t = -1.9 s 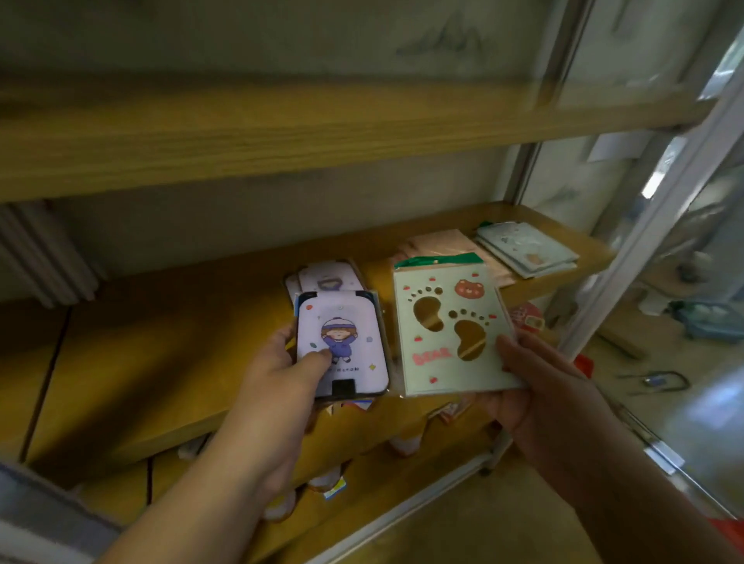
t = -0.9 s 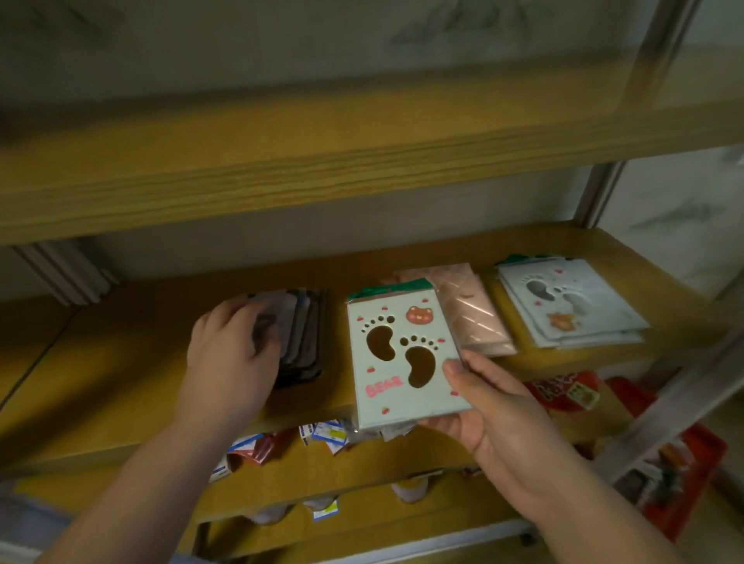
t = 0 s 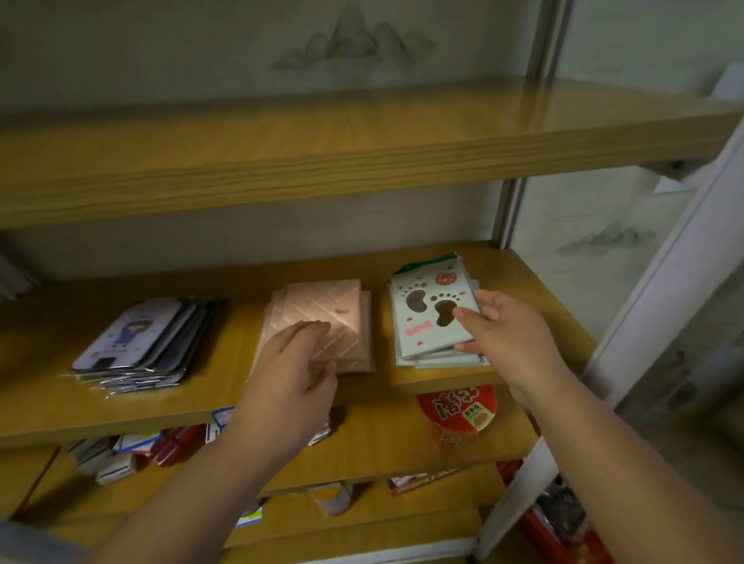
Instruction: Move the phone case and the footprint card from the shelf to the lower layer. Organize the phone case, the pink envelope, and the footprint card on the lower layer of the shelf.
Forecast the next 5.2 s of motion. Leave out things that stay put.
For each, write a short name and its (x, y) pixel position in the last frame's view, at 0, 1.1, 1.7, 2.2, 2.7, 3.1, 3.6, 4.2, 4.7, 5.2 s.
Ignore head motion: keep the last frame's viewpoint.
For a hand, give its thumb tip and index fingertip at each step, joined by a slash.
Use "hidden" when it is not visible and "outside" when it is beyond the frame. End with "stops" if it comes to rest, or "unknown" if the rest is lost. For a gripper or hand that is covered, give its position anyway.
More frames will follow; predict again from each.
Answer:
mint footprint card: (435, 306) (420, 312) stops
left hand: (333, 360)/(332, 317) (306, 389)/(302, 343) (255, 403)/(244, 351) (151, 453)/(142, 376) unknown
right hand: (458, 312)/(471, 289) (396, 345)/(398, 309) (339, 372)/(333, 335) (207, 407)/(210, 344) unknown

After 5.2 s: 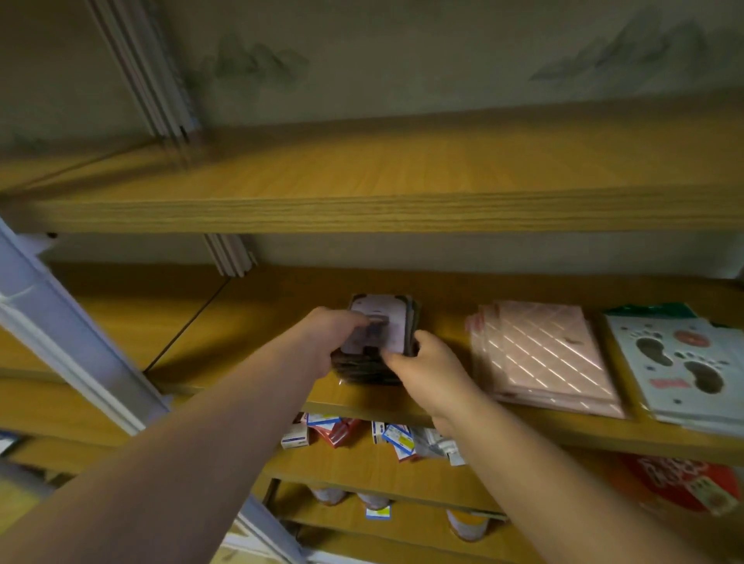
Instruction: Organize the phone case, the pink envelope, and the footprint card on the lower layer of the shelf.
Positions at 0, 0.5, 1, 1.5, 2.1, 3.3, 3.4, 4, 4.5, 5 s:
mint footprint card: (680, 362) (680, 362) (680, 362) (680, 362) (680, 362) (680, 362) (680, 362) (681, 362) (703, 367) outside
stack of pink quilted envelopes: (544, 355) (544, 355) (544, 355) (544, 355) (534, 339) (519, 316) (516, 324) (502, 340) stops
stack of packaged phone cases: (378, 347) (387, 320) (388, 311) (374, 339) stops
stack of mint footprint cards: (711, 379) (711, 379) (711, 379) (711, 379) (711, 379) (711, 379) (711, 379) (707, 391) (693, 385) (743, 351)
left hand: (377, 323)/(361, 325) (377, 310)/(372, 302) (381, 350)/(367, 295) (372, 323)/(360, 324) (533, 366)/(525, 351) (526, 353)/(484, 297) (529, 342)/(499, 310) (666, 337)/(612, 316) (732, 359)/(699, 350) outside
right hand: (383, 346)/(384, 343) (383, 307)/(398, 296) (374, 333)/(388, 298) (369, 311)/(402, 324) (538, 360)/(558, 327) (534, 343)/(553, 309) (533, 335)/(540, 315) (741, 328)/outside outside outside

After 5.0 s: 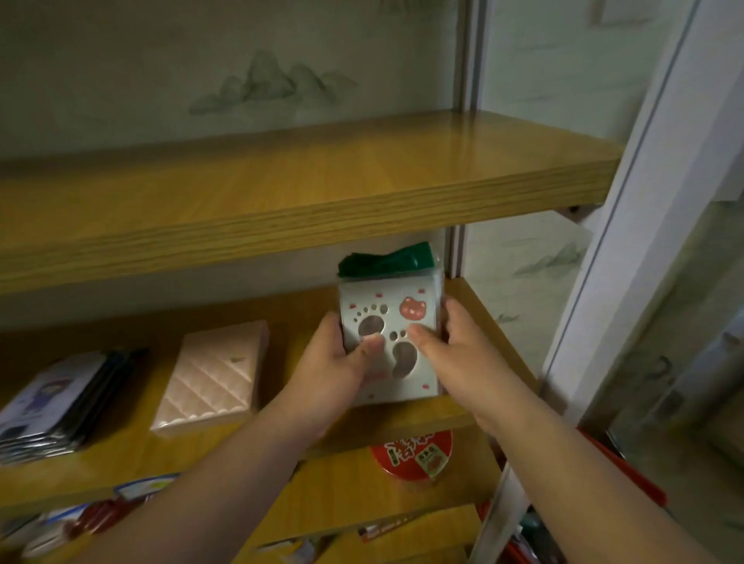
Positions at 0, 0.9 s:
mint footprint card: (391, 335) (405, 343)
stack of mint footprint cards: (395, 340) (411, 357)
left hand: (384, 333)/(372, 314) (391, 331)/(361, 329)
right hand: (408, 322)/(410, 300) (412, 331)/(433, 347)

